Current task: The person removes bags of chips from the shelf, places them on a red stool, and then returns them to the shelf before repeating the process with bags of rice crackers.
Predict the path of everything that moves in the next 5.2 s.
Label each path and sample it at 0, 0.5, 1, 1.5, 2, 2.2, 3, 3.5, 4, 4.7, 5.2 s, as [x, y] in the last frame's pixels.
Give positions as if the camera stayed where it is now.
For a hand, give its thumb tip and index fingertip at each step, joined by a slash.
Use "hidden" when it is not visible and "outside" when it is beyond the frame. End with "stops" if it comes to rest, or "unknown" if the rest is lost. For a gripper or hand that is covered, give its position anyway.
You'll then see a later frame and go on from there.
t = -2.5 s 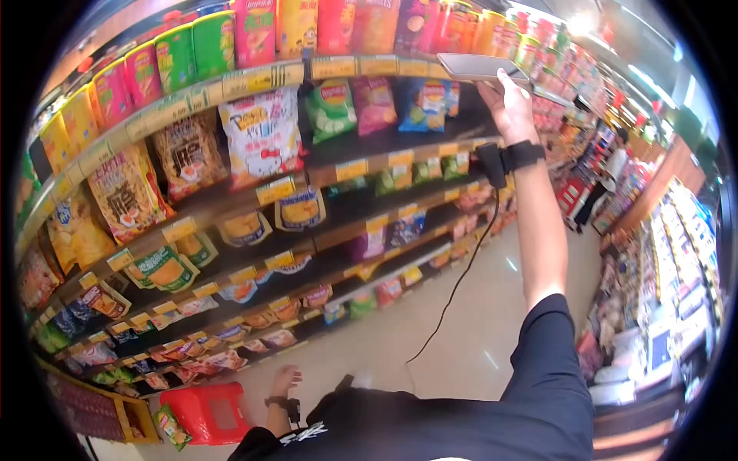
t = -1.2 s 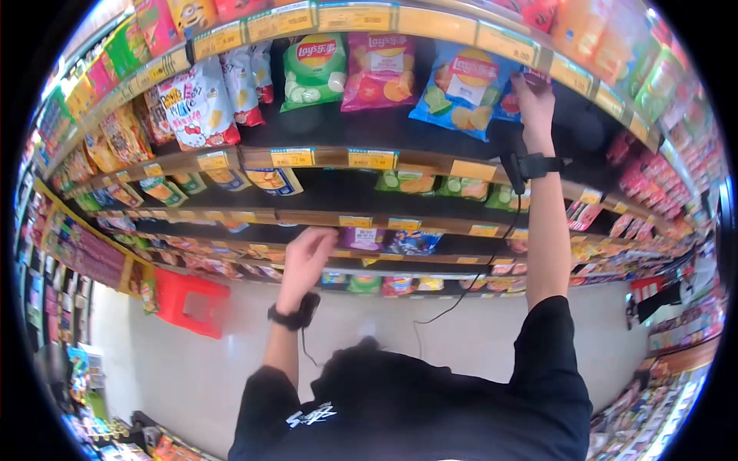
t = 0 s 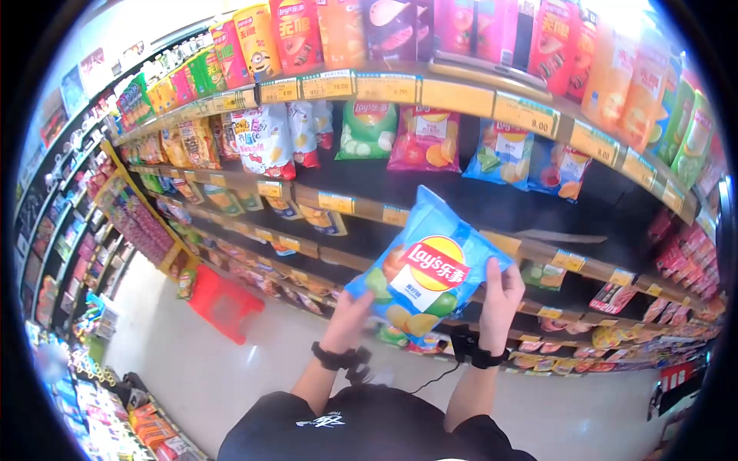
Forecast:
blue Lay's chip bag: [427, 267] [324, 321] [212, 331] [180, 316] [171, 281] [176, 283] [196, 286] stops
green Lay's chip bag: [186, 282] [186, 282] [186, 282] [186, 282] [186, 282] [186, 282] [186, 282] [186, 282] [186, 282] [155, 270] [139, 254]
left hand: [371, 289]/[378, 271] [278, 357]/[288, 344] [187, 363]/[195, 354] [163, 347]/[169, 342] [152, 304]/[160, 304] [159, 301]/[165, 303] [180, 298]/[184, 301] [184, 297]/[188, 301] [181, 301]/[183, 307] [150, 284]/[153, 285] [137, 269]/[140, 268]
right hand: [494, 257]/[488, 253] [376, 300]/[374, 296] [209, 305]/[213, 305] [174, 288]/[178, 288] [176, 256]/[179, 255] [182, 256]/[185, 255] [209, 270]/[211, 272] [224, 282]/[228, 284] [209, 269]/[213, 267] [166, 261]/[169, 258] [150, 245]/[154, 242]

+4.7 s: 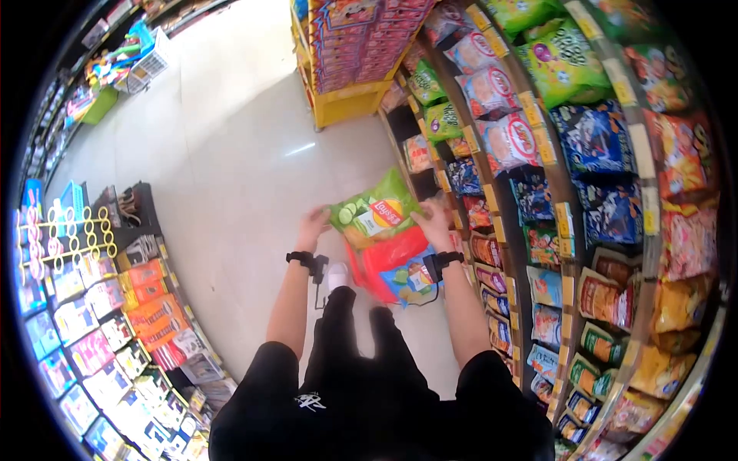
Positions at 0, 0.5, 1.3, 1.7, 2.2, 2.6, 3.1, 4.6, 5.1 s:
green Lay's chip bag: [376, 214] [461, 329] outside outside outside outside outside [554, 454] [554, 454]
left hand: [329, 209]/[329, 204] [390, 294]/[395, 288] [462, 459]/[460, 458] [475, 458]/[478, 455] outside/[503, 459] outside outside outside/[522, 460] outside
right hand: [413, 213]/[418, 205] [505, 342]/[510, 334] outside outside outside outside outside outside outside

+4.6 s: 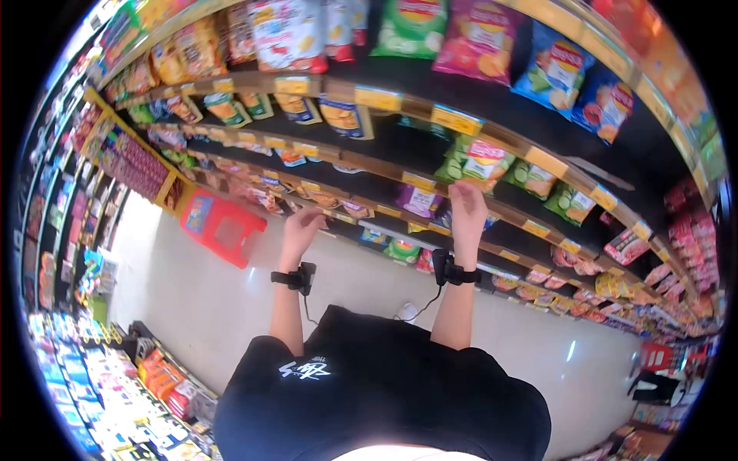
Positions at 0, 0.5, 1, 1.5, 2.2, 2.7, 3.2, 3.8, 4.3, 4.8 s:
blue Lay's chip bag: [198, 214] [198, 214] [198, 214] [198, 214] [198, 214] [201, 213] [183, 204] [168, 246] [217, 277] [333, 257]
left hand: [322, 215]/[322, 210] [182, 290]/[185, 286] [164, 311]/[168, 311] [141, 243]/[145, 243] [163, 223]/[168, 224] [191, 225]/[193, 226] [174, 223]/[180, 214] [167, 263]/[173, 251] [212, 275]/[221, 262] [300, 262]/[319, 245]
right hand: [455, 186]/[456, 182] [252, 194]/[252, 191] [177, 191]/[177, 190] [177, 155]/[177, 156] [192, 188]/[196, 190] [199, 208]/[204, 212] [180, 202]/[190, 202] [154, 276]/[166, 267] [192, 306]/[218, 305] [293, 304]/[369, 278]

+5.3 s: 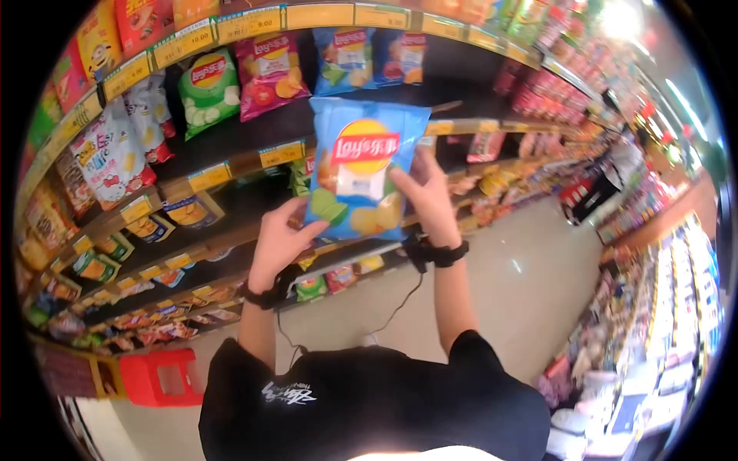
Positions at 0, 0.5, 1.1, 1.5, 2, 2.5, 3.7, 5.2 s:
blue Lay's chip bag: [362, 167] [367, 74] [357, 81] [357, 81] [357, 81] [357, 81] [357, 81] hidden
left hand: [320, 225]/[312, 204] [341, 106]/[325, 102] [382, 158]/[369, 138] [404, 319]/[391, 301] unknown
right hand: [388, 174]/[399, 143] [392, 61]/[400, 52] [550, 74]/[543, 56] [661, 126]/[640, 73] unknown

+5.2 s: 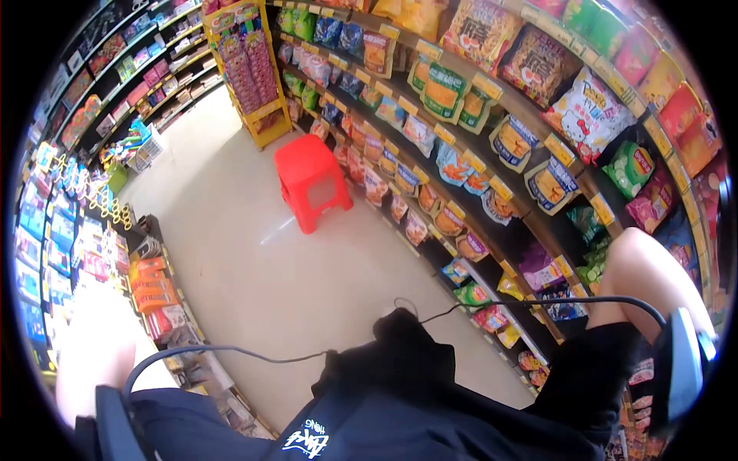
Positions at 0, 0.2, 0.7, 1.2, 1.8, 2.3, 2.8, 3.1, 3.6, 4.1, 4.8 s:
red and tan rice cracker pouch: [377, 52] [377, 52] [377, 52] [377, 52] [377, 54] [345, 55] [283, 89] [274, 104] [287, 125] [286, 140] [285, 139]
left hand: [177, 365]/[170, 324] [150, 231]/[155, 177] [298, 117]/[301, 117] [339, 67]/[338, 65] [372, 59]/[371, 47] [334, 67]/[331, 66] [267, 99]/[271, 98] [263, 116]/[265, 116] [275, 133]/[277, 130] [275, 150]/[278, 148] [258, 107]/[261, 107]

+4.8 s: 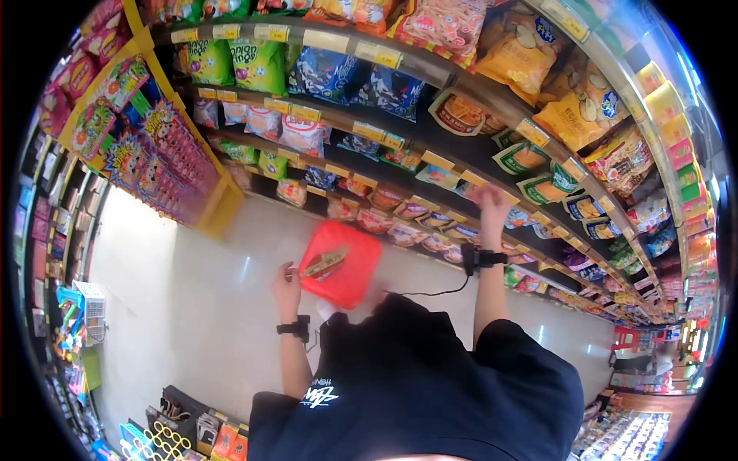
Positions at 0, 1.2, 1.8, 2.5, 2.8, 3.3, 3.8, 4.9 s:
red and tan rice cracker pouch: [458, 113] hidden [478, 153] [522, 259] [527, 273] [476, 312] [396, 297] [353, 281]
left hand: [293, 268]/[291, 262] [453, 107]/[448, 106] [437, 141]/[436, 138] [487, 278]/[484, 273] [484, 301]/[480, 298] [440, 332]/[436, 328] [369, 320]/[365, 315] [338, 293]/[334, 291]
right hand: [484, 188]/[483, 183] [470, 133]/[475, 128] [519, 161]/[514, 160] [557, 236]/[549, 236] [563, 249]/[557, 254] [517, 286]/[519, 287] [421, 275]/[420, 272] [374, 269]/[371, 264]

